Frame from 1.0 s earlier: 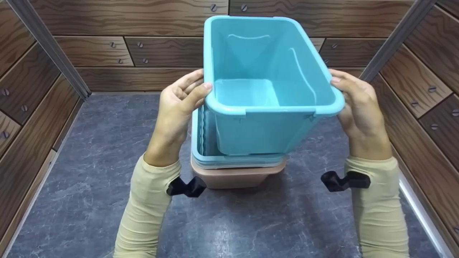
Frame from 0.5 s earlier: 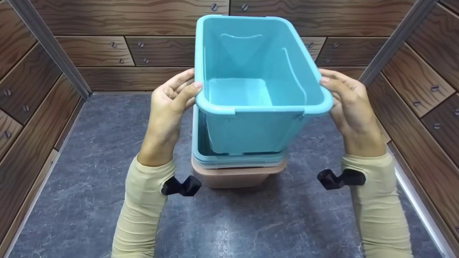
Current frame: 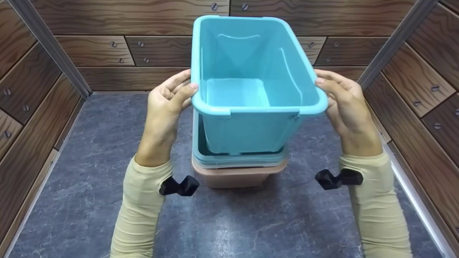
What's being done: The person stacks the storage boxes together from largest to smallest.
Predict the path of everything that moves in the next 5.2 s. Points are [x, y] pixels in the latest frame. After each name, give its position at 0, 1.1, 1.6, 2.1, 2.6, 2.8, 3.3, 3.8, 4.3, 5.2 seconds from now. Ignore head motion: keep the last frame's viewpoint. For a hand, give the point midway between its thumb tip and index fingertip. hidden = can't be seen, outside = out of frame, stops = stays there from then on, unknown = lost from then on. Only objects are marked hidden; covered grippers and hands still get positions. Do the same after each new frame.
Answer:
light blue plastic storage box: [252, 84] [246, 86] [245, 89] [244, 92] [243, 93] [243, 94] [242, 96] [242, 97] [240, 99] [238, 101]
left hand: [202, 84] [198, 88] [198, 91] [198, 94] [198, 97] [198, 98] [199, 100] [198, 103] [199, 105] [200, 111]
right hand: [315, 82] [307, 84] [305, 87] [303, 91] [302, 94] [301, 94] [299, 97] [297, 99] [296, 102] [291, 108]

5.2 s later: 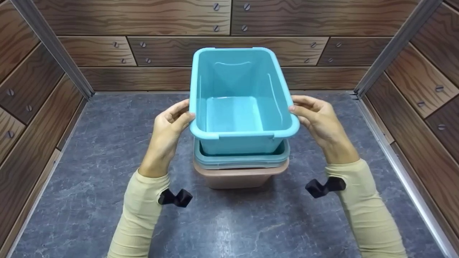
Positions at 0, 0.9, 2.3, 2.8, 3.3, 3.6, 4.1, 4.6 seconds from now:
light blue plastic storage box: [240, 102] [239, 104] [238, 107] [239, 108] stops
left hand: [201, 112] [202, 116] [202, 121] [202, 122] [202, 124] [203, 125] [203, 127] [204, 129]
right hand: [293, 109] [290, 112] [288, 117] [288, 119] [288, 122] stops

